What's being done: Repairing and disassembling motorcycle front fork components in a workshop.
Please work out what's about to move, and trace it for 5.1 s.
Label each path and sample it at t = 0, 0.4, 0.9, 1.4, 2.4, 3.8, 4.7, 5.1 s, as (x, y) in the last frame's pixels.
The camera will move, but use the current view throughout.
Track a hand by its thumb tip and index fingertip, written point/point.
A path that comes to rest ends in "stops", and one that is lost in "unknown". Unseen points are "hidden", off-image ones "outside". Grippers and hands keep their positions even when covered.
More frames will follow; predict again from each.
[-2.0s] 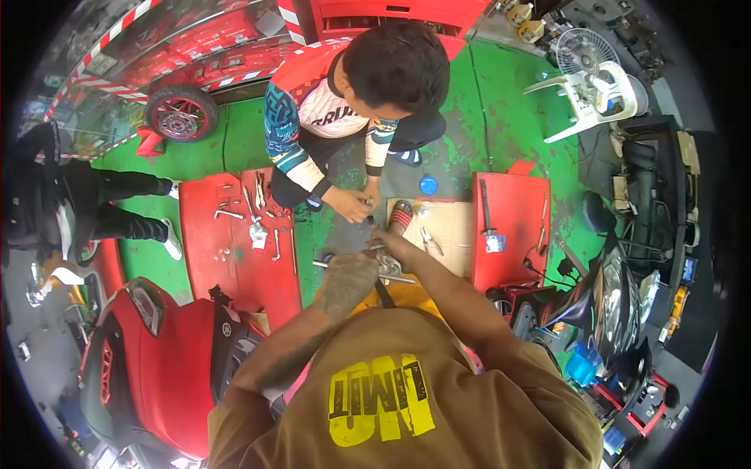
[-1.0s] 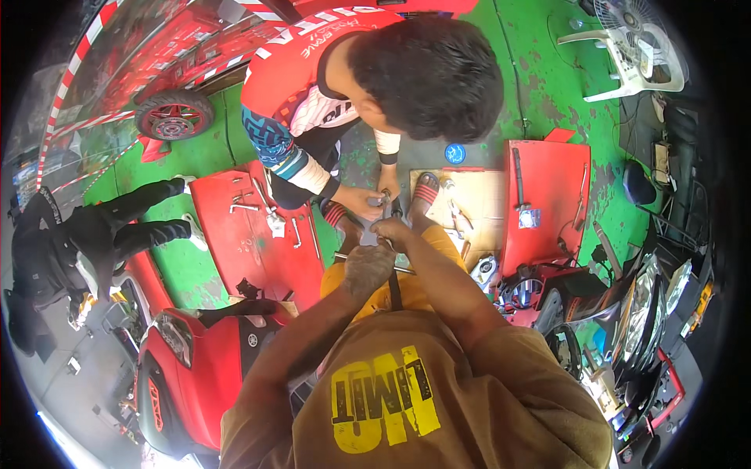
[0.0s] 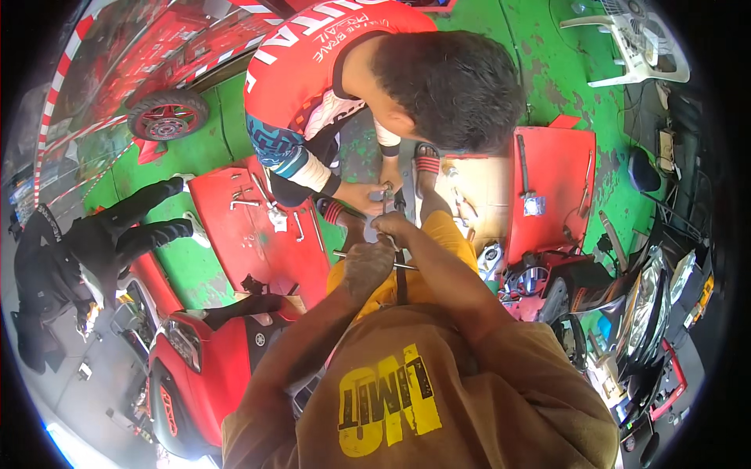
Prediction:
metal T-handle wrench: (386, 246) (386, 245) (386, 242) (391, 235) (390, 226) stops
left hand: (382, 250)/(378, 242) (383, 252)/(380, 237) (385, 249)/(381, 238) (392, 247)/(389, 242) (389, 235)/(384, 236) (397, 232)/(390, 229) stops
right hand: (371, 227)/(377, 229) (374, 230)/(380, 232) (373, 226)/(377, 228) (373, 221)/(381, 227) (377, 217)/(383, 218) (381, 218)/(382, 219) (390, 217)/(393, 221) (386, 220)/(391, 223)

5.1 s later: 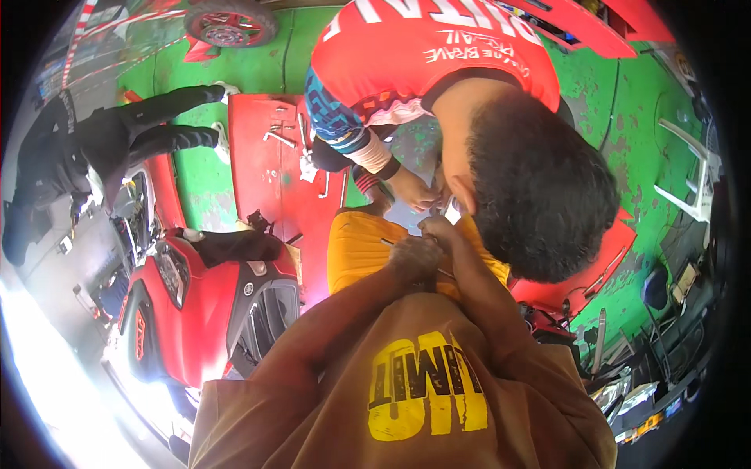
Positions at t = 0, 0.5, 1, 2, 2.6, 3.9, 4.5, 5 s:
metal T-handle wrench: (427, 242) (429, 236) (434, 235) (442, 235) (436, 239) (435, 242) (385, 304) (338, 303)
left hand: (433, 257)/(427, 251) (438, 257)/(431, 247) (443, 253)/(436, 254) (445, 259)/(440, 256) (444, 261)/(437, 258) (438, 265)/(436, 265) (373, 305)/(370, 301) (324, 312)/(324, 314)
right hand: (420, 227)/(423, 232) (425, 229)/(430, 233) (430, 228)/(436, 237) (444, 230)/(444, 234) (441, 231)/(442, 234) (433, 232)/(433, 236) (471, 226)/(479, 244) (527, 288)/(534, 287)

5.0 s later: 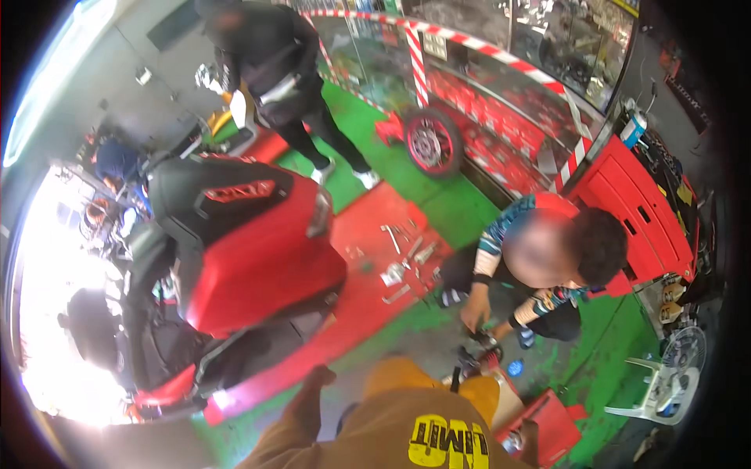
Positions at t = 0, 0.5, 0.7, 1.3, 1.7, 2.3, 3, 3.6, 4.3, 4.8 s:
metal T-handle wrench: (397, 361) (337, 359) (319, 357) (294, 369) (302, 355) (333, 342) (316, 355) (316, 371) (313, 367) (311, 366)
left hand: (329, 376)/(326, 378) (314, 365)/(308, 365) (319, 359)/(312, 361) (298, 376)/(290, 378) (304, 366)/(296, 363) (334, 354)/(325, 346) (319, 369)/(306, 366) (320, 380)/(310, 376) (310, 375)/(312, 373) (308, 372)/(310, 372)
right hand: (516, 425)/(522, 425) (467, 463)/(473, 465) outside (453, 468)/outside (425, 465)/(421, 468) outside (452, 464)/(448, 465) (460, 461)/(456, 458) (459, 454)/(460, 449) (452, 464)/(457, 453)

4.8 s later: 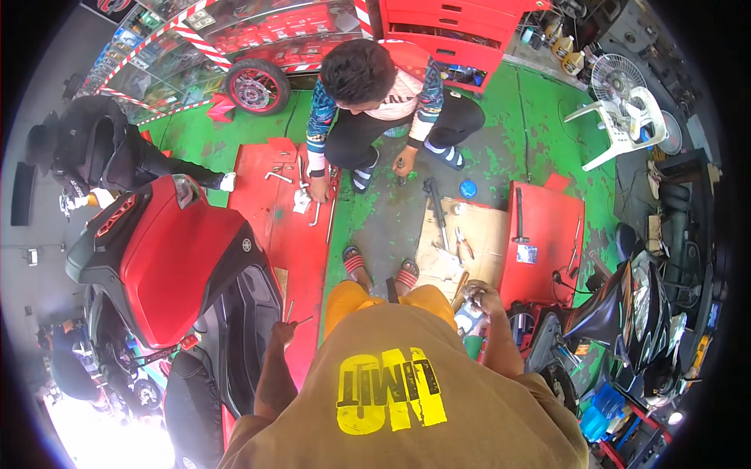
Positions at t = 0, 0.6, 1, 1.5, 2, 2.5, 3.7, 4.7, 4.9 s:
metal T-handle wrench: (290, 319) (287, 317) (290, 316) (295, 305) (305, 244) (316, 221) (291, 225) (341, 174) (392, 159)
left hand: (292, 326)/(294, 326) (289, 319)/(283, 325) (293, 317)/(286, 324) (303, 309)/(292, 312) (310, 251)/(299, 258) (321, 229)/(309, 230) (296, 228)/(289, 239) (337, 177)/(332, 177) (385, 155)/(384, 155)
right hand: (475, 296)/(468, 283) (473, 300)/(473, 302) (477, 290)/(478, 300) (479, 316)/(475, 307) (493, 285)/(495, 279) (485, 308)/(485, 307) (478, 271)/(479, 272) (466, 164)/(470, 175) (426, 154)/(427, 160)

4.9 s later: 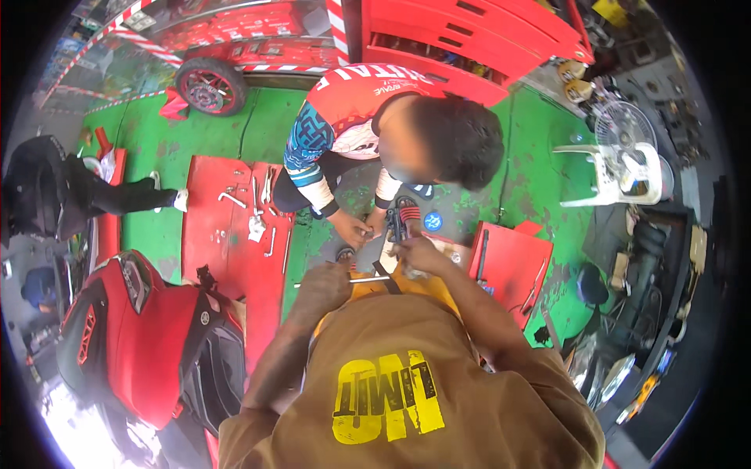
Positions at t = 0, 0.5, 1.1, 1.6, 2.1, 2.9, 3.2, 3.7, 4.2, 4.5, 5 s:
metal T-handle wrench: (352, 280) (375, 261) (372, 260) (374, 254) (376, 251) (374, 250) (373, 249) (372, 251) (373, 228) (372, 223) (378, 254)
left hand: (344, 277)/(343, 270) (381, 264)/(377, 264) (378, 267)/(374, 270) (381, 261)/(373, 256) (385, 256)/(376, 254) (382, 253)/(375, 252) (380, 250)/(373, 250) (378, 253)/(372, 252) (382, 252)/(375, 252) (382, 249)/(376, 248) (374, 256)/(370, 257)
right hand: (392, 255)/(393, 252) (358, 244)/(373, 253) (363, 253)/(371, 257) (363, 247)/(370, 254) (369, 252)/(372, 255) (370, 250)/(372, 258) (369, 249)/(372, 255) (369, 251)/(371, 258) (369, 201)/(369, 213) (374, 190)/(370, 198) (372, 245)/(376, 250)

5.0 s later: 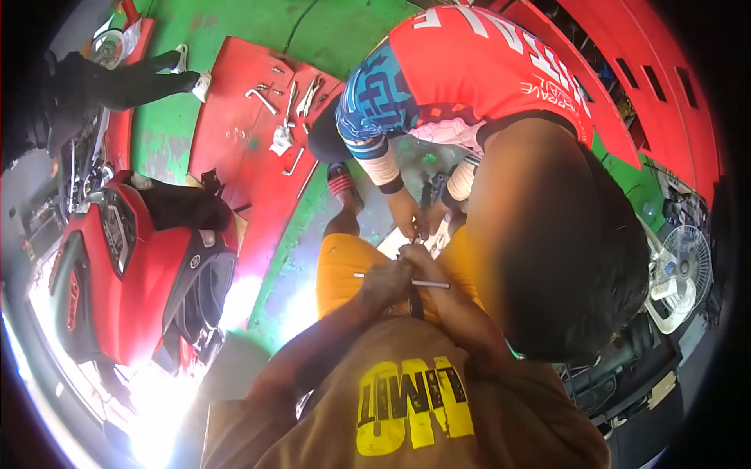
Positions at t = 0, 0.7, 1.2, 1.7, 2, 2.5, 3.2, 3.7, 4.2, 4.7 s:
metal T-handle wrench: (410, 272) (372, 302) (313, 270) (305, 286) (293, 293) (284, 316) (265, 284) (241, 270) (236, 289) (246, 276)
small dirty grey rag: hidden hidden (333, 312) (342, 363) (319, 373) (322, 373) (342, 372) (363, 370) (374, 364) (377, 373)
left hand: (405, 274)/(400, 271) (363, 294)/(367, 285) (302, 274)/(305, 264) (298, 291)/(290, 280) (282, 300)/(275, 289) (276, 323)/(268, 312) (258, 295)/(251, 284) (241, 279)/(234, 276) (238, 299)/(240, 298) (244, 282)/(241, 288)
right hand: (409, 256)/(410, 264) (390, 256)/(384, 268) (354, 291)/(340, 291) (357, 362)/(356, 357) (330, 367)/(327, 366) (334, 367)/(332, 366) (353, 367)/(351, 365) (373, 365)/(369, 364) (382, 359)/(379, 357) (383, 367)/(382, 365)

